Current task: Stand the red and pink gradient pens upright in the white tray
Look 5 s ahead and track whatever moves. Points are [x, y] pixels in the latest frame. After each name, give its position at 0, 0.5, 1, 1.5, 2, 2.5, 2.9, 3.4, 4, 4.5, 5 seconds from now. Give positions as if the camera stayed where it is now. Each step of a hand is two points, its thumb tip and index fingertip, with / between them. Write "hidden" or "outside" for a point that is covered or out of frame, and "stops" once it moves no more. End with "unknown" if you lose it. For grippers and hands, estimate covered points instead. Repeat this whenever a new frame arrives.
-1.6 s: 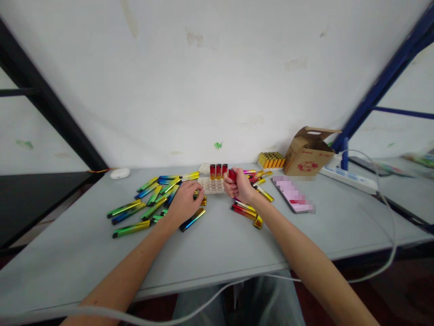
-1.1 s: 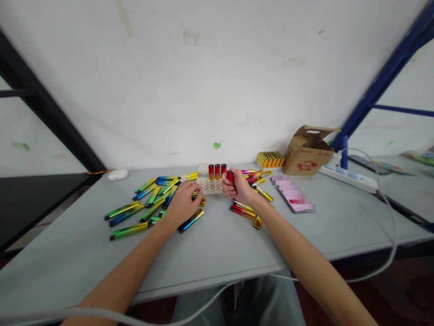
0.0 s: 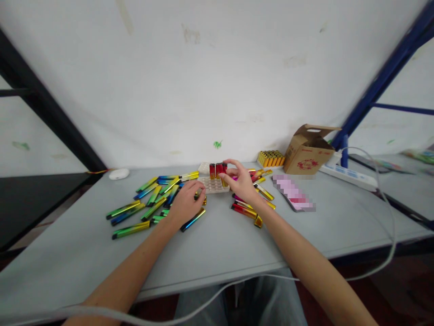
red and gold gradient lighter: [223, 173] [212, 173] [203, 170] stops
red and gold gradient lighter: hidden hidden hidden hidden hidden hidden hidden [255, 177] [248, 168] [234, 177] [231, 177]
right hand: [221, 175]/[222, 163] [211, 171]/[211, 164] [203, 169]/[200, 165] [204, 169]/[200, 167] [207, 166]/[204, 168] [248, 164]/[242, 161] [260, 177]/[248, 171] [257, 181]/[251, 180] [247, 170]/[247, 167] [230, 181]/[225, 175] [230, 175]/[227, 182]

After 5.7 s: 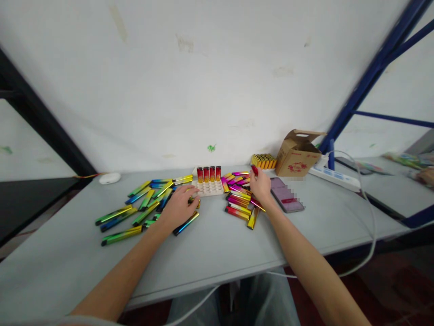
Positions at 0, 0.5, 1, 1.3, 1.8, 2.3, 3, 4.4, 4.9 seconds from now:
red and gold gradient lighter: [256, 172] [223, 183] [211, 189] [204, 187] [184, 182] [185, 183] [186, 186] [183, 190] [181, 191]
left hand: [199, 197]/[199, 191] [199, 194]/[202, 192] [210, 198]/[210, 190] [210, 194]/[208, 189] [189, 183]/[187, 183] [190, 181]/[192, 179] [184, 177]/[194, 184] [183, 181]/[185, 194] [181, 182]/[185, 192]
right hand: [251, 171]/[251, 173] [221, 180]/[216, 184] [209, 192]/[211, 188] [212, 186]/[209, 184] [223, 187]/[221, 190] [222, 189]/[220, 190] [225, 183]/[221, 193] [222, 187]/[219, 194] [222, 187]/[219, 195]

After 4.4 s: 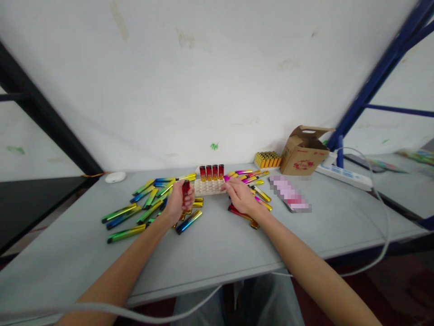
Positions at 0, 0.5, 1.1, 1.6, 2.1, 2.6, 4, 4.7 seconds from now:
red and gold gradient lighter: [186, 189] [183, 189] [187, 184] [186, 169] [191, 171] [195, 173] [200, 176] [200, 176]
left hand: [186, 180]/[188, 193] [183, 181]/[187, 191] [189, 178]/[192, 181] [191, 168]/[191, 166] [199, 171]/[198, 170] [201, 174]/[199, 175] [204, 194]/[201, 183] [208, 195]/[204, 180]
right hand: [225, 185]/[222, 193] [225, 186]/[222, 194] [224, 186]/[222, 195] [219, 196]/[215, 188] [219, 198]/[215, 192] [219, 199]/[215, 192] [235, 180]/[230, 179] [236, 197]/[237, 195]

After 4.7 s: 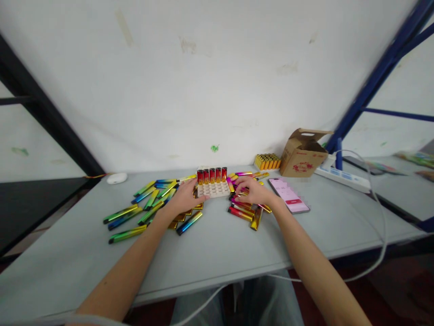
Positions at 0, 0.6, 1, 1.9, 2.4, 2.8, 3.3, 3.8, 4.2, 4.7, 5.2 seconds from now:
red and gold gradient lighter: [239, 194] [238, 193] [240, 178] [244, 180] [242, 184] [239, 184] [239, 182] [241, 184] [237, 186] stops
right hand: [236, 199]/[237, 197] [236, 191]/[235, 195] [239, 172]/[238, 176] [245, 166]/[246, 186] [239, 173]/[244, 187] [237, 175]/[240, 188] [240, 168]/[239, 188] [238, 174]/[243, 188] [233, 177]/[238, 190] stops

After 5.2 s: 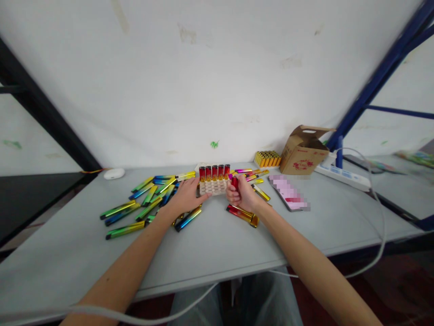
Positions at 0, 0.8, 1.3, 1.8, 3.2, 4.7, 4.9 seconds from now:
red and gold gradient lighter: [235, 183] [237, 174] [235, 176] [235, 175] [229, 176] stops
right hand: [232, 172]/[235, 188] [232, 175]/[231, 174] [232, 177]/[231, 178] [232, 176]/[231, 173] [252, 179]/[245, 174] [251, 167]/[246, 166] [252, 162]/[248, 162]

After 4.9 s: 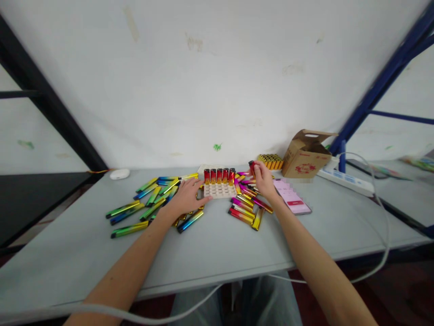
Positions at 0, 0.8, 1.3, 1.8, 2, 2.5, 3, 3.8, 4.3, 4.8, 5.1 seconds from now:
red and gold gradient lighter: [253, 169] [250, 175] [242, 177] [235, 184] [232, 185] [224, 188] [207, 182] [195, 179] [195, 181] stops
left hand: [211, 197]/[205, 183] [209, 194]/[203, 177] [197, 177]/[197, 181] [208, 184]/[211, 184] [221, 187]/[226, 191] [224, 190]/[229, 193] [215, 185]/[215, 182] [193, 166]/[204, 177] [193, 169]/[195, 186] [192, 173]/[194, 186] [194, 174]/[196, 187]
right hand: [255, 165]/[250, 165] [251, 166]/[243, 172] [242, 174]/[237, 175] [236, 183]/[232, 180] [232, 184]/[230, 179] [227, 189]/[222, 176] [230, 182]/[225, 180] [227, 192]/[223, 192] stops

